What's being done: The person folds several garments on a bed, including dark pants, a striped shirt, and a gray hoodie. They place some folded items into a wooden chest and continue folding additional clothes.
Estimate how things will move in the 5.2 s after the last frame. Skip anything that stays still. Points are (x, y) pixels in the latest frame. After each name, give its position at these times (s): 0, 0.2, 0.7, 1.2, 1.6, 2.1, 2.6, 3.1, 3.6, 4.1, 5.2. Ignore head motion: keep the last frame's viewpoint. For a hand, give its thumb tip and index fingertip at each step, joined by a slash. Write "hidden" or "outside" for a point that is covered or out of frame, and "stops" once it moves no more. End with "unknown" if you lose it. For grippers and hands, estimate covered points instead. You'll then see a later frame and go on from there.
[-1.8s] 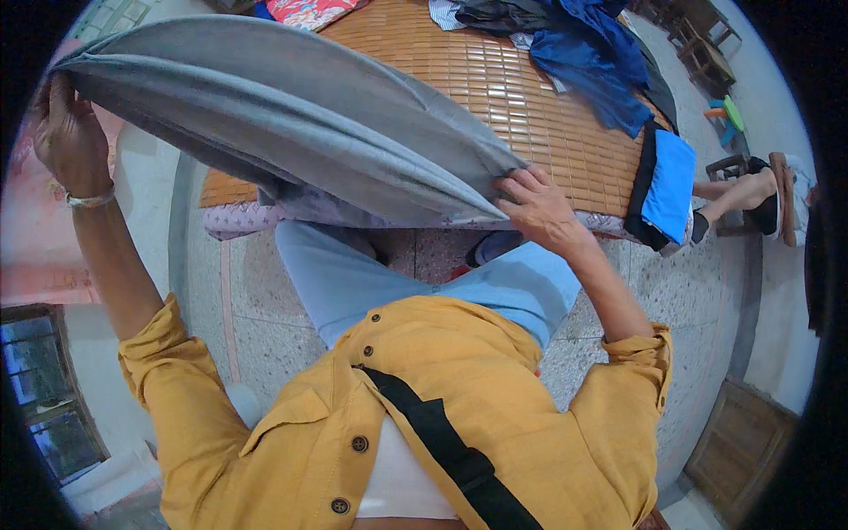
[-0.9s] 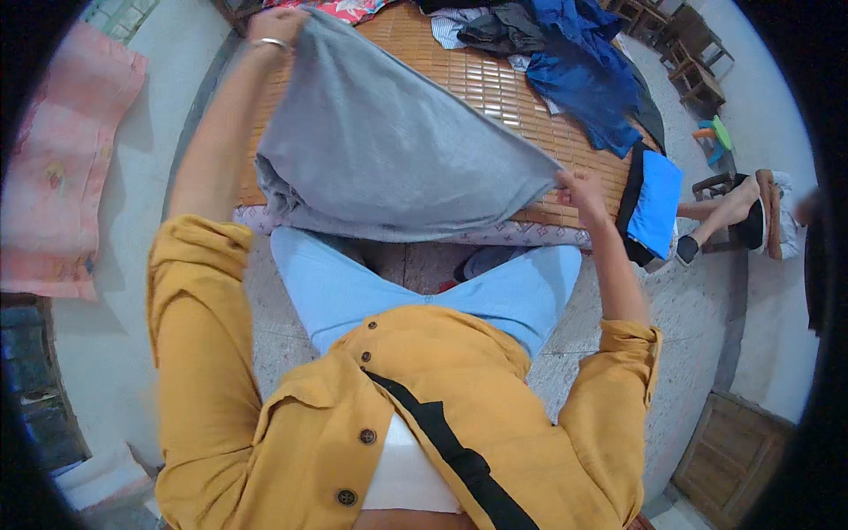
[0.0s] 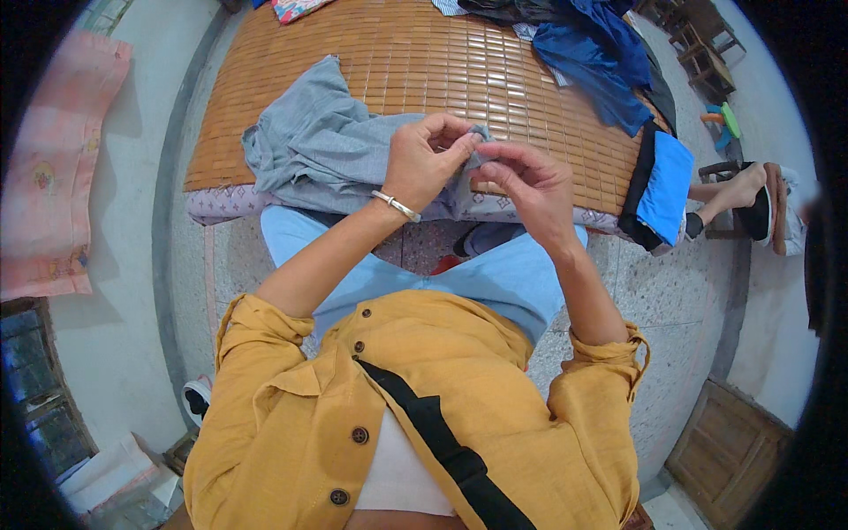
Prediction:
gray collared shirt: (347, 148) (343, 150) (332, 153) (410, 137) (429, 145) (427, 147) (428, 146) (429, 149) (429, 159) (422, 146) (443, 167)
left hand: (475, 140)/(473, 134) (466, 133)/(463, 128) (476, 153)/(479, 135) (370, 173)/(364, 151) (354, 158)/(345, 139) (338, 140)/(328, 151) (333, 125)/(328, 118) (350, 152)/(352, 143) (353, 202)/(360, 195) (297, 146)/(296, 141) (340, 145)/(366, 133)
right hand: (489, 165)/(485, 146) (496, 167)/(487, 153) (489, 164)/(488, 149) (612, 112)/(608, 104) (630, 150)/(628, 144) (623, 155)/(621, 150) (621, 158)/(618, 153) (621, 159)/(619, 156) (621, 158)/(618, 155) (641, 146)/(637, 141) (621, 163)/(619, 159)

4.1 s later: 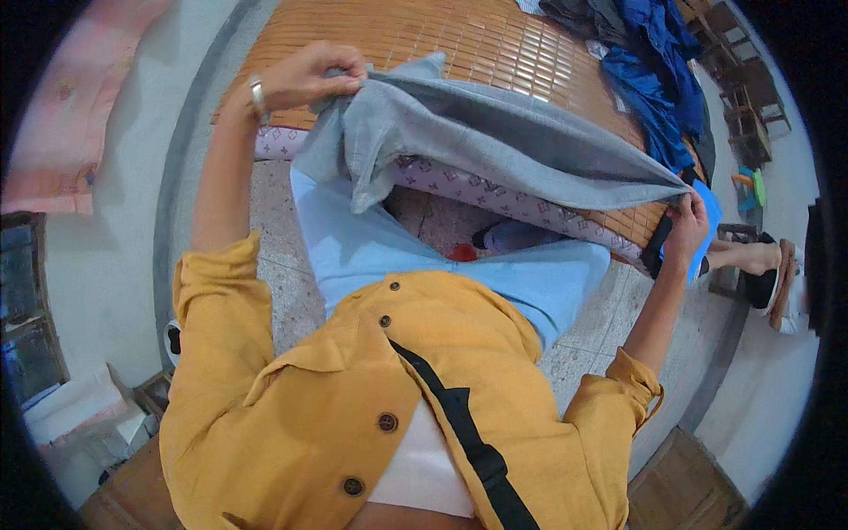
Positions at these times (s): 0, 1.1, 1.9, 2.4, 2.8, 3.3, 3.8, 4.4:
gray collared shirt: (488, 130) (495, 157) (496, 157) (502, 161) (526, 140) (557, 21) (531, 93) (495, 6)
left hand: (360, 95)/(359, 90) (396, 108)/(426, 102) (418, 120)/(420, 110) (414, 131)/(415, 125) (391, 75)/(387, 73) outside outside (267, 20)/(285, 5)
right hand: (684, 190)/(681, 184) (661, 200)/(659, 196) (662, 200)/(661, 197) (669, 200)/(667, 196) (709, 185)/(707, 179) unknown

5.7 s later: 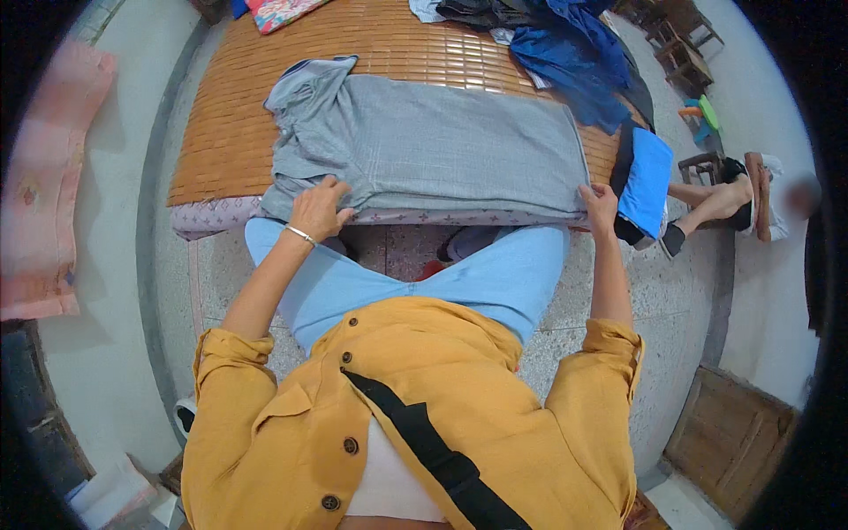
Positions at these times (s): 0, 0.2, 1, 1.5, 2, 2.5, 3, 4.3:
gray collared shirt: (427, 146) (432, 144) (441, 141) (451, 132) (473, 150) (459, 145) (452, 144) (450, 143)
left hand: (350, 211)/(350, 193) (373, 199)/(375, 179) (515, 184)/(522, 159) (571, 112)/(565, 116) (576, 103)/(564, 113) (537, 226)/(556, 206) (413, 205)/(425, 164) (415, 205)/(422, 166)
right hand: (584, 189)/(593, 186) (582, 189)/(594, 181) (588, 172)/(587, 166) (566, 169)/(561, 163) (533, 111)/(519, 106) (560, 111)/(552, 113) (576, 123)/(579, 124) (543, 146)/(565, 127)

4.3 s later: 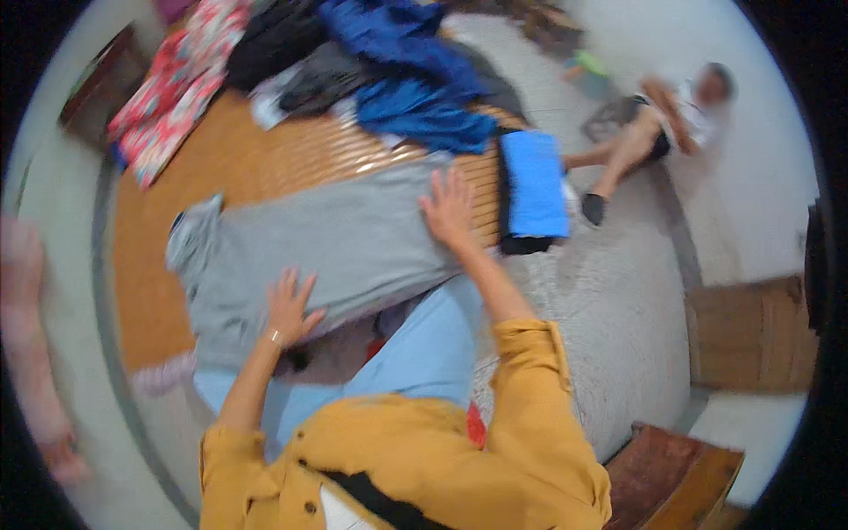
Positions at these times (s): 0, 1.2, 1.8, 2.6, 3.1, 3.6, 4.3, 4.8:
gray collared shirt: (329, 244) (291, 261) (291, 271) (289, 270) (305, 255) (313, 259) (321, 257) (320, 265)
left hand: (321, 313)/(313, 275) (247, 344)/(231, 313) (210, 318)/(209, 312) (206, 352)/(206, 348) (222, 302)/(198, 285) (236, 322)/(227, 312) (203, 247)/(201, 235) (169, 300)/(166, 296)
right hand: (419, 204)/(433, 175) (411, 282)/(399, 250) (264, 345)/(255, 326) (264, 340)/(260, 331) (296, 329)/(265, 310) (328, 313)/(300, 305) unknown

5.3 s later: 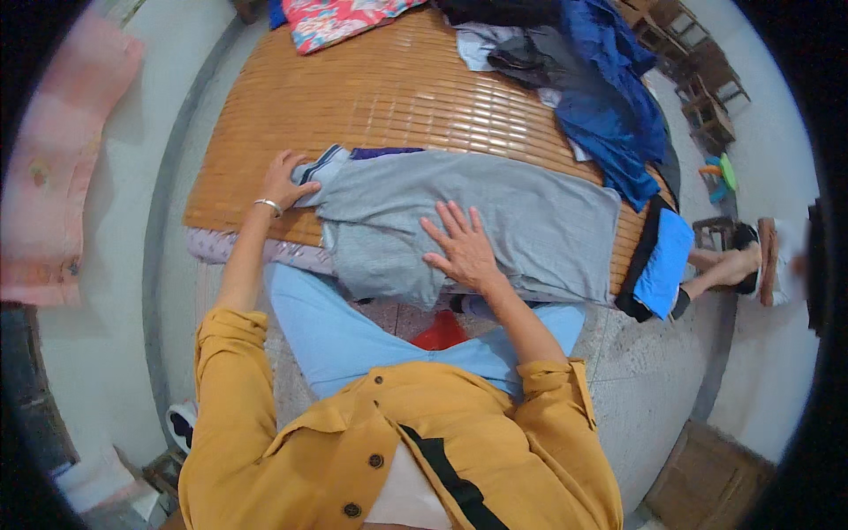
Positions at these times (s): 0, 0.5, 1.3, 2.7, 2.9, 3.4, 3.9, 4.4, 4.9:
gray collared shirt: (464, 219) (459, 216) (461, 214) (496, 219) (497, 219) (495, 218) (498, 220) (486, 219) (459, 228)
left hand: (318, 186)/(305, 157) (300, 170)/(298, 153) (418, 255)/(424, 229) (414, 265)/(426, 242) (414, 265)/(426, 242) (414, 264)/(427, 241) (401, 256)/(411, 235) (347, 268)/(361, 242) (333, 266)/(365, 245)
right hand: (429, 256)/(428, 220) (424, 258)/(426, 222) (591, 249)/(602, 250) (606, 253)/(612, 255) (606, 252)/(612, 256) (603, 255)/(608, 257) (589, 244)/(602, 232) (422, 288)/(404, 274) (423, 287)/(400, 272)

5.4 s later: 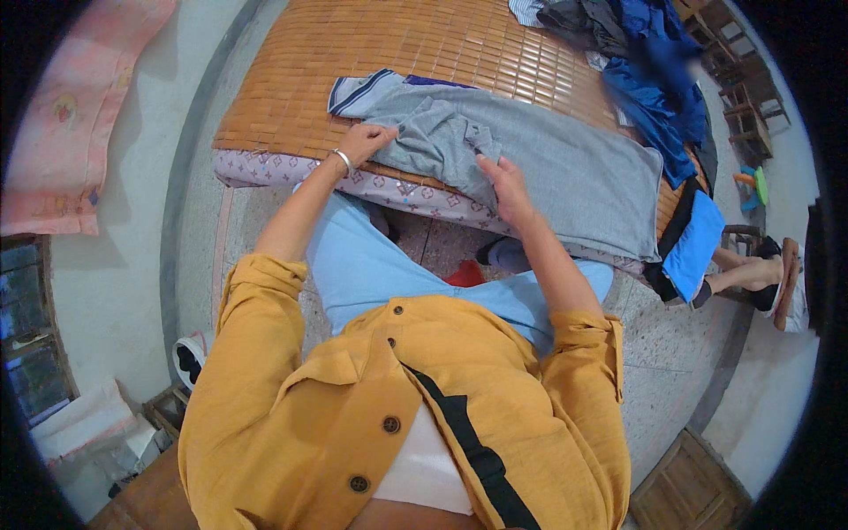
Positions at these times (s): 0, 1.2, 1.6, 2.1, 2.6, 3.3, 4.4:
gray collared shirt: (510, 159) (510, 159) (537, 173) (502, 160) (499, 165) (506, 170) (561, 172)
left hand: (395, 134)/(383, 141) (409, 131)/(400, 125) (414, 163)/(420, 133) (340, 144)/(309, 145) (371, 144)/(341, 138) (365, 140)/(370, 131) (474, 144)/(470, 139)
right hand: (480, 162)/(476, 160) (506, 147)/(502, 152) (427, 180)/(438, 146) (409, 194)/(432, 154) (416, 176)/(435, 143) (423, 158)/(446, 132) (526, 163)/(499, 140)

